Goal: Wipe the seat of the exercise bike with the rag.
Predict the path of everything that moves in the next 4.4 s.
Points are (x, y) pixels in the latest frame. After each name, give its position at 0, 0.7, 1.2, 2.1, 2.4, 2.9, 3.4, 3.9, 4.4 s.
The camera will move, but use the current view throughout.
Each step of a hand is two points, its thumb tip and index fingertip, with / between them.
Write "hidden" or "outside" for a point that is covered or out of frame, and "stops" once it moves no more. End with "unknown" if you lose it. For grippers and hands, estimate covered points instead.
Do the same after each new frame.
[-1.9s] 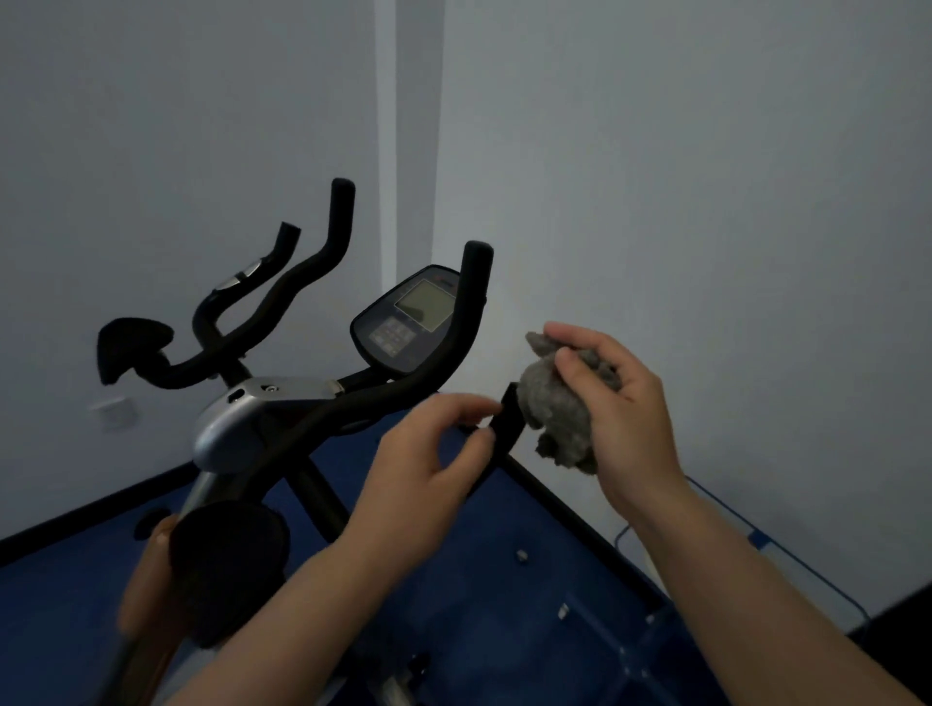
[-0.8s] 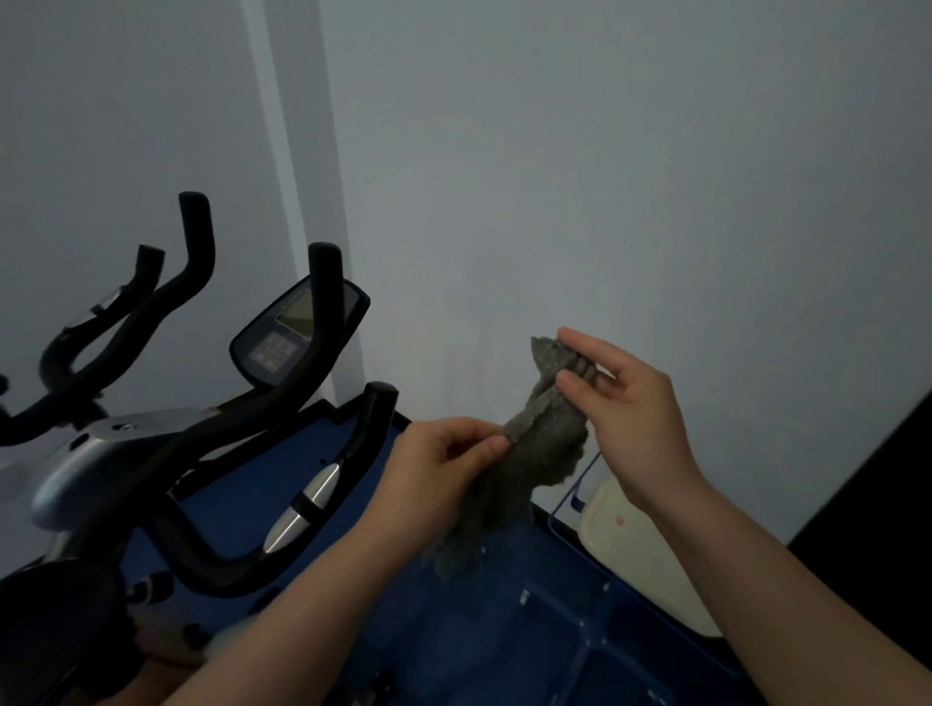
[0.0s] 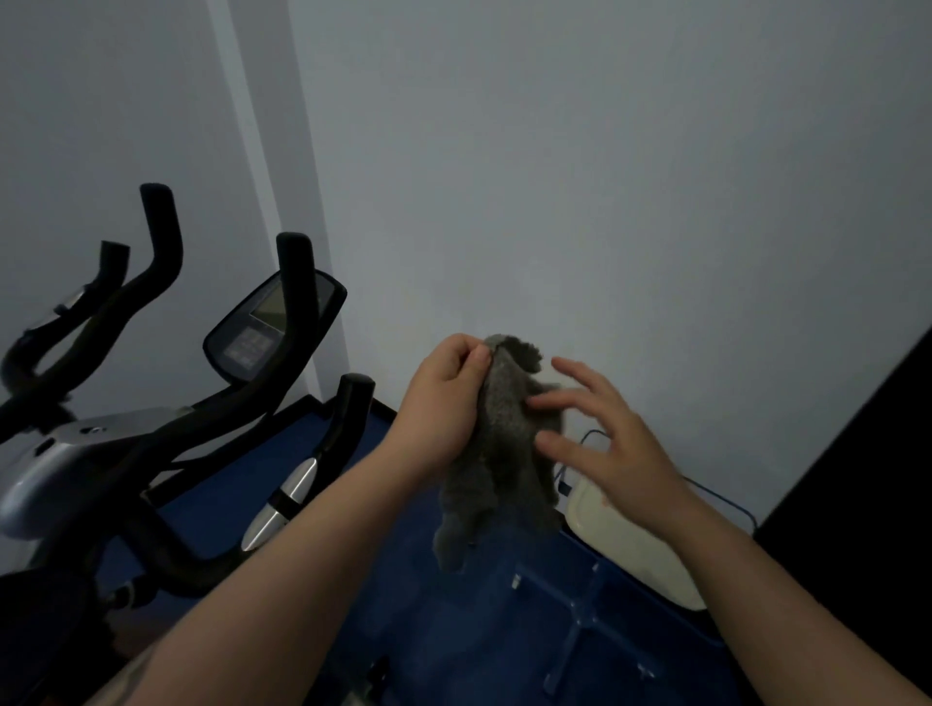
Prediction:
grey cloth rag: (502, 437) (544, 480) (520, 480) (344, 394) (331, 399) (316, 406) (282, 469) (244, 527) (177, 552)
left hand: (482, 344)/(497, 366) (476, 420)/(489, 383) (514, 464)/(479, 455) (254, 442)/(267, 434) (261, 471)/(274, 472) (174, 445)/(190, 439) (98, 524)/(137, 515) (27, 559)/(62, 550) (39, 557)/(66, 552)
right hand: (529, 442)/(529, 412) (536, 420)/(533, 429) (524, 421)/(547, 441) (355, 338)/(332, 380) (326, 365)/(323, 372) (304, 374)/(312, 364) (205, 511)/(216, 475) (192, 606)/(232, 545) (168, 543)/(173, 517)

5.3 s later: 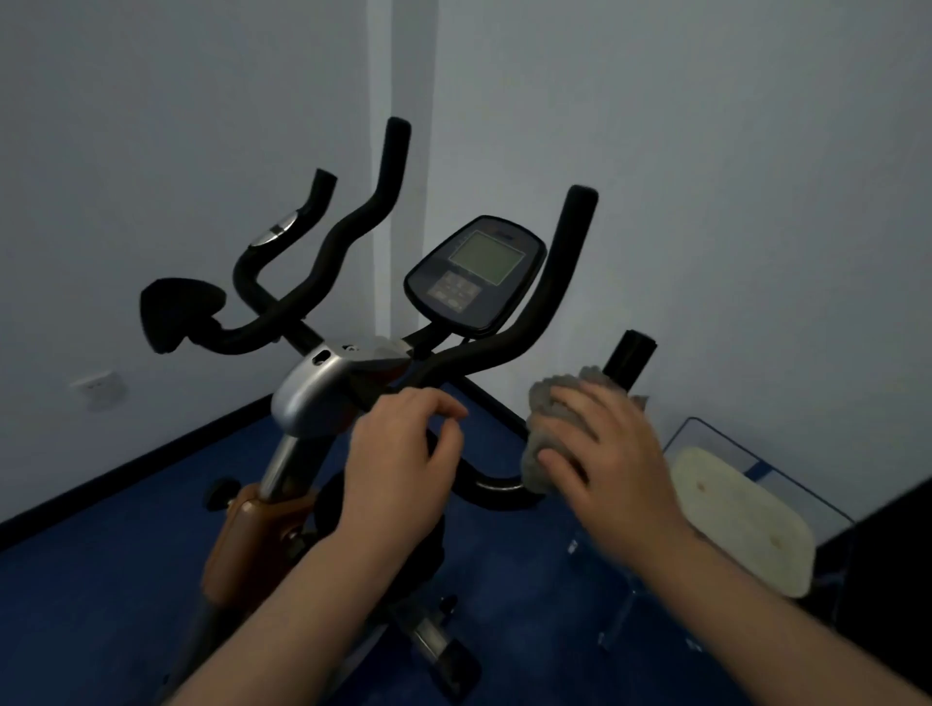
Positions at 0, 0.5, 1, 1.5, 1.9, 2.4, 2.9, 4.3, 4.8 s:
grey cloth rag: (565, 419) (576, 411) (617, 328) (627, 345) (624, 354) (616, 342) (657, 348) (586, 402) (495, 449)
left hand: (452, 417)/(465, 413) (495, 426)/(505, 425) (493, 426)/(503, 423) (495, 425)/(502, 429) (497, 427)/(504, 431) (497, 427)/(502, 432) (493, 426)/(500, 431) (492, 422)/(498, 421) (391, 457)/(407, 442)
right hand: (542, 447)/(538, 424) (557, 437)/(548, 412) (637, 318)/(621, 325) (660, 337)/(649, 328) (623, 367)/(653, 338) (593, 325)/(640, 309) (684, 339)/(694, 327) (554, 403)/(611, 363) (435, 463)/(459, 432)

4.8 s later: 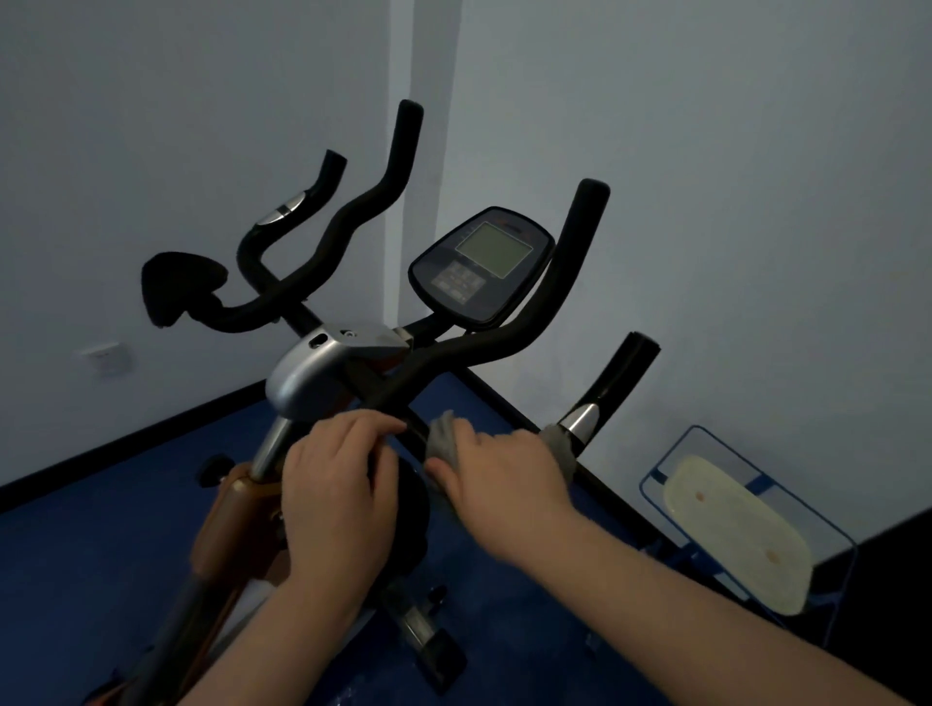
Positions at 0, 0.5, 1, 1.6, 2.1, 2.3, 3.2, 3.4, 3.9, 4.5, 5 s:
grey cloth rag: (488, 444) (420, 434) (448, 463) (424, 440) (439, 453) (414, 426) (422, 442) (480, 471) (492, 468) (531, 443) (438, 456)
left hand: (379, 445)/(398, 431) (366, 443)/(381, 429) (366, 441)/(376, 431) (366, 438)/(356, 447) (357, 439)/(355, 471) (356, 438)/(362, 466) (357, 440)/(368, 441) (356, 436)/(365, 441) (419, 432)/(407, 454) (407, 429)/(401, 453) (385, 428)/(377, 449)
right hand: (425, 454)/(452, 424) (405, 438)/(426, 402) (427, 465)/(447, 419) (398, 433)/(421, 419) (428, 471)/(434, 410) (399, 438)/(422, 412) (411, 456)/(422, 408) (485, 498)/(462, 444) (456, 485)/(470, 451) (530, 431)/(535, 422) (433, 421)/(422, 392)

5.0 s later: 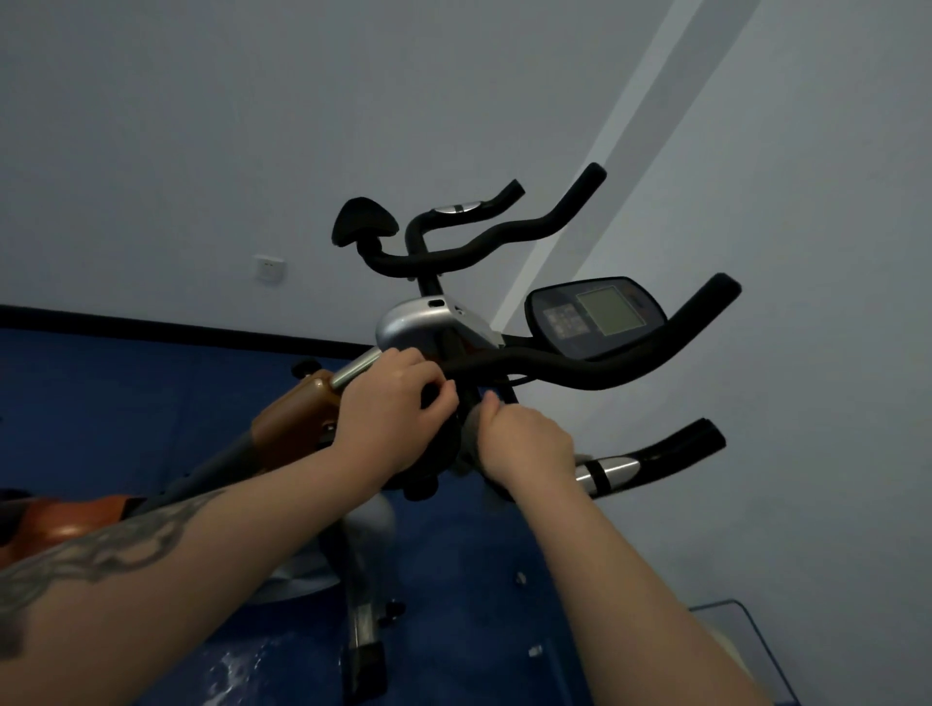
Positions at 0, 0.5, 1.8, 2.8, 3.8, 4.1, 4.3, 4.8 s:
grey cloth rag: (478, 437) (577, 461) (477, 431) (480, 427) (498, 442) (581, 468) (507, 455) (481, 417)
right hand: (490, 404)/(492, 381) (578, 452)/(586, 464) (472, 401)/(479, 392) (462, 401)/(485, 411) (472, 456)/(495, 421) (563, 501)/(569, 461) (469, 463)/(507, 449) (462, 411)/(484, 397)

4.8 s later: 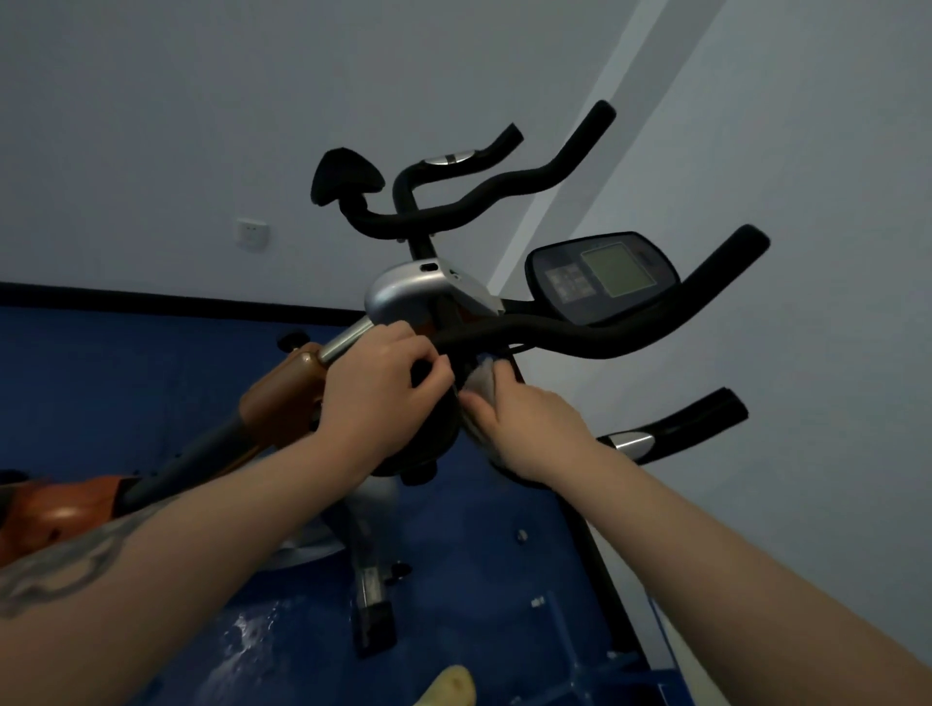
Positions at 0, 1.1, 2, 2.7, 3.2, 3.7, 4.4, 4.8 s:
grey cloth rag: (481, 393) (592, 442) (543, 445) (517, 432) (497, 406) (424, 392) (445, 383) (441, 382)
left hand: (447, 356)/(435, 375) (444, 358)/(436, 374) (449, 371)/(447, 378) (423, 366)/(432, 359) (414, 366)/(414, 365) (397, 348)/(416, 357) (418, 361)/(438, 373) (414, 356)/(433, 368)
right hand: (460, 388)/(484, 370) (582, 474)/(589, 427) (516, 462)/(539, 440) (484, 431)/(514, 413) (472, 416)/(494, 381) (423, 378)/(444, 351) (449, 358)/(460, 390) (439, 359)/(461, 384)

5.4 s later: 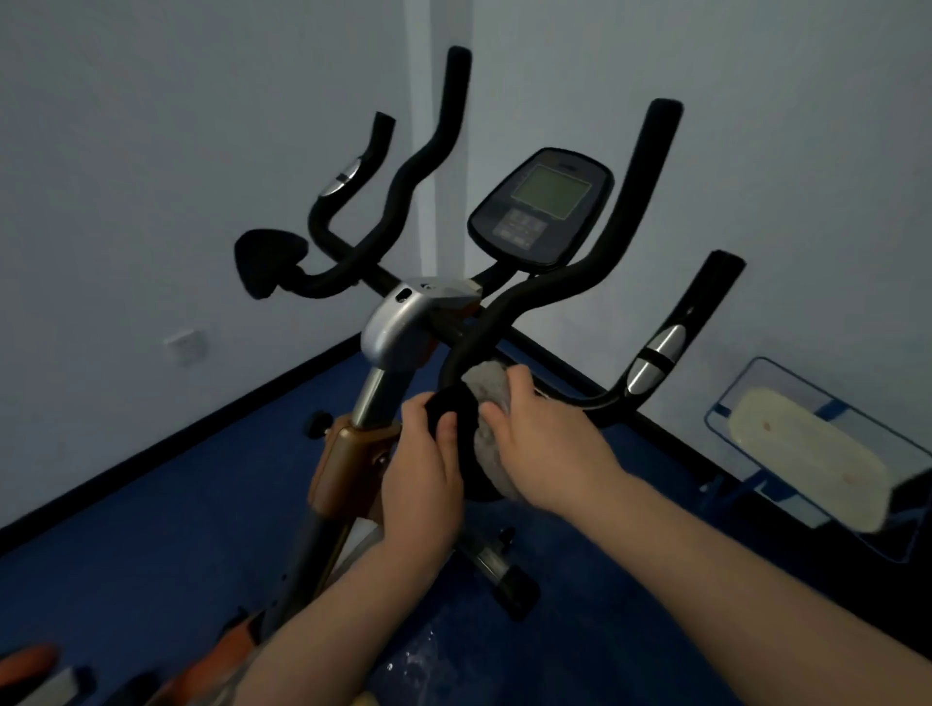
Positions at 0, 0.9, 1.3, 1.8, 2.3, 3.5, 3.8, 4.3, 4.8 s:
grey cloth rag: (491, 415) (477, 394) (509, 359) (469, 320) (455, 310) (494, 298) (493, 294) (561, 372) (538, 379)
left hand: (450, 411)/(454, 404) (459, 397)/(454, 401) (445, 353)/(450, 351) (450, 361)/(449, 345) stops
right hand: (478, 397)/(492, 384) (468, 350)/(472, 365) (502, 313)/(512, 326) (475, 330)/(476, 317) (461, 319)/(451, 314) (479, 293)/(476, 274) (482, 297)/(473, 280) (534, 361)/(539, 357) (514, 386)/(506, 350)

